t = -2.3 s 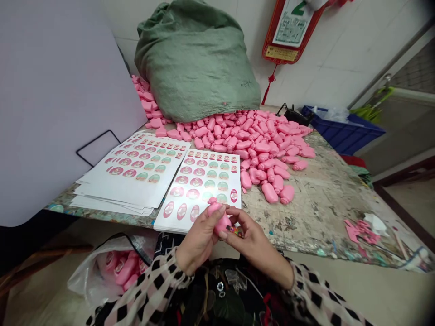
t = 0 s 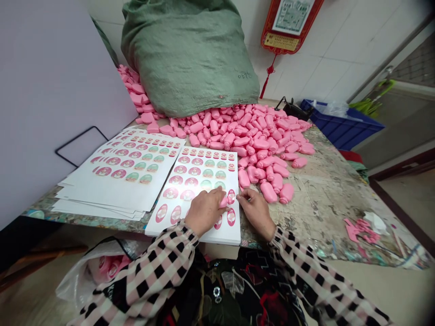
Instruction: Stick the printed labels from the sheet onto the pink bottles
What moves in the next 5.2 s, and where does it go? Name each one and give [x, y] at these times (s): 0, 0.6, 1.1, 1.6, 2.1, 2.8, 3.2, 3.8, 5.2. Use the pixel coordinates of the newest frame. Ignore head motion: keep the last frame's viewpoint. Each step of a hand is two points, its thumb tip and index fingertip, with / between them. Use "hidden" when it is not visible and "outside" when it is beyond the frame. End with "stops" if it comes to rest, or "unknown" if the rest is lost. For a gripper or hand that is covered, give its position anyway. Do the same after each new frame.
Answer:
pink plastic bottle: [224, 202] [224, 202] [224, 203] [233, 218] [234, 219] [231, 216] [214, 205] [216, 206] [220, 210]
oval pink label: [231, 197] [231, 197] [231, 197] [231, 197] [231, 195] [239, 192] [226, 199] [217, 206] [221, 206]
left hand: [228, 209]/[226, 198] [228, 208]/[226, 198] [229, 208]/[226, 198] [237, 228]/[237, 212] [239, 229]/[237, 210] [239, 225]/[239, 209] [210, 186]/[222, 192] [212, 188]/[226, 194] [206, 190]/[228, 197]
right hand: [240, 196]/[240, 200] [240, 193]/[240, 197] [238, 195]/[242, 200] [236, 195]/[241, 200] [236, 193]/[240, 198] [244, 191]/[249, 195] [233, 200]/[238, 205] [224, 207]/[229, 211] [221, 208]/[230, 196]

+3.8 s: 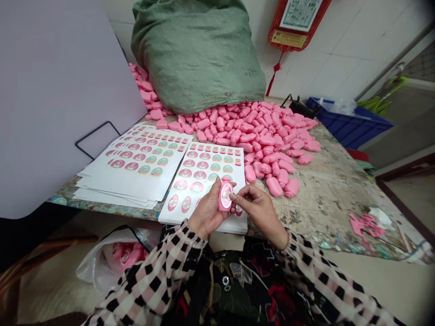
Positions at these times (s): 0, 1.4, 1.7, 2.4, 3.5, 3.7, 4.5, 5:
pink plastic bottle: [225, 196] [229, 199] [232, 211] hidden hidden hidden hidden hidden
oval pink label: [226, 196] [230, 196] [232, 209] hidden hidden hidden hidden hidden
small metal label-picking tool: [246, 197] [242, 192] [241, 189] hidden [250, 202] [248, 201] [249, 204] [248, 211]
left hand: [221, 179]/[235, 185] [217, 179]/[237, 188] [225, 188]/[241, 200] unknown
right hand: [233, 195]/[238, 200] [231, 197]/[238, 187] [232, 191]/[237, 185] [248, 175]/[251, 173] [251, 203]/[249, 204] [250, 201]/[248, 203] [248, 204]/[249, 206] [249, 211]/[248, 215]

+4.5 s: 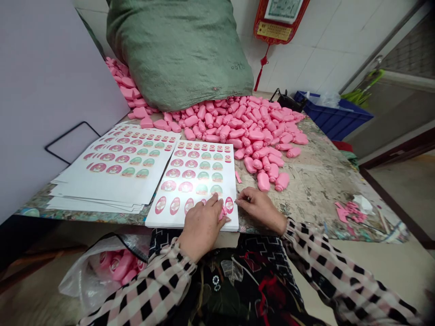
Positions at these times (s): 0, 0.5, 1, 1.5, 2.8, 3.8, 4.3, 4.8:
small metal label-picking tool: [239, 201] [239, 208] [241, 209] [241, 208] [240, 211] hidden hidden hidden
right hand: [238, 201]/[240, 203] [240, 208]/[239, 212] [237, 210]/[239, 213] [237, 208]/[239, 213] [238, 211]/[240, 215] [236, 197]/[236, 200] [238, 202]/[239, 205] [234, 202]/[238, 205]

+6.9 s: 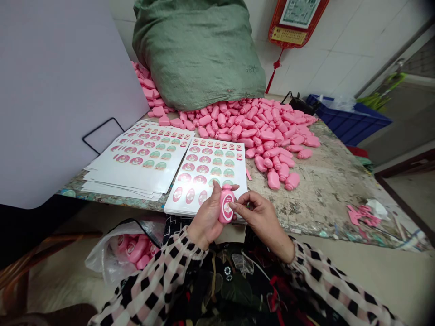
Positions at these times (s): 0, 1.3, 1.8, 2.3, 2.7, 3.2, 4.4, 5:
pink plastic bottle: [226, 205] [236, 216] [201, 234] hidden hidden hidden hidden hidden
pink plastic bottle: [273, 179] [273, 179] [273, 179] [272, 176] [256, 191] [219, 216] [227, 233] [228, 233]
oval pink label: [228, 206] [236, 215] [201, 238] hidden hidden hidden hidden hidden
small metal label-picking tool: hidden [252, 217] [261, 193] [254, 194] [248, 195] [241, 196] [236, 200] [236, 199]
left hand: [215, 182]/[238, 187] [237, 197]/[243, 199] [210, 218]/[209, 214] [124, 232]/[130, 229] [221, 227]/[227, 213] [223, 218]/[224, 209] [225, 233]/[234, 214] [225, 233]/[235, 214]
right hand: [234, 204]/[238, 207] [238, 224]/[249, 214] [258, 193]/[262, 194] [269, 180]/[277, 176] [258, 195]/[258, 186] [243, 196]/[240, 196] [237, 198]/[238, 200] [238, 198]/[238, 200]

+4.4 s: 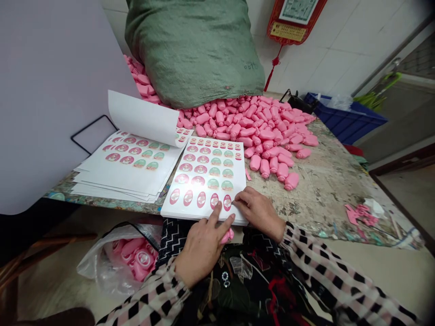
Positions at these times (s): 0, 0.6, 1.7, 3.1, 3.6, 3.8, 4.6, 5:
pink plastic bottle: [227, 236] [228, 235] [228, 236] [227, 235] [213, 234] [207, 225] [213, 217] [212, 219]
oval pink label: [227, 203] [227, 203] [227, 203] [227, 202] [235, 196] [227, 201] [216, 216] [215, 216]
left hand: [224, 236]/[233, 216] [225, 236]/[234, 216] [225, 236]/[233, 216] [225, 235]/[234, 215] [223, 234]/[224, 216] [204, 203]/[220, 207] [205, 194]/[227, 200] [227, 218]/[226, 205]
right hand: [237, 200]/[237, 202] [237, 200]/[237, 201] [236, 203]/[236, 206] [231, 198]/[235, 202] [240, 194]/[245, 197] [234, 200]/[239, 202] [222, 212]/[227, 214] [226, 216]/[227, 218]

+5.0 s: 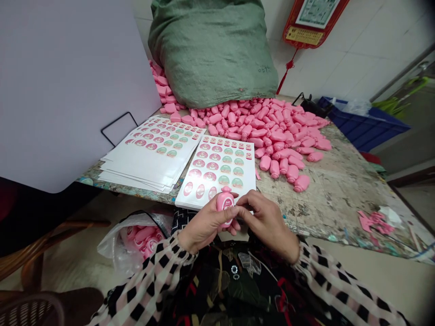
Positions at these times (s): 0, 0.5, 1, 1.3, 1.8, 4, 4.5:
pink plastic bottle: [226, 208] [218, 229] hidden hidden hidden hidden hidden
oval pink label: [227, 207] [219, 231] hidden hidden hidden hidden hidden
small metal label-picking tool: hidden [235, 203] [249, 217] [249, 222] [243, 227] [240, 232] [242, 233]
left hand: [239, 208]/[238, 199] [228, 234]/[226, 223] [148, 234]/[144, 232] [148, 244]/[136, 238] [139, 258]/[135, 258] [149, 232]/[147, 229] [176, 161]/[172, 153]
right hand: [237, 207]/[238, 210] [229, 213]/[234, 203] [240, 220]/[243, 222] [242, 224]/[246, 228] [237, 230]/[240, 234] [235, 233]/[239, 238] [236, 235]/[242, 241]

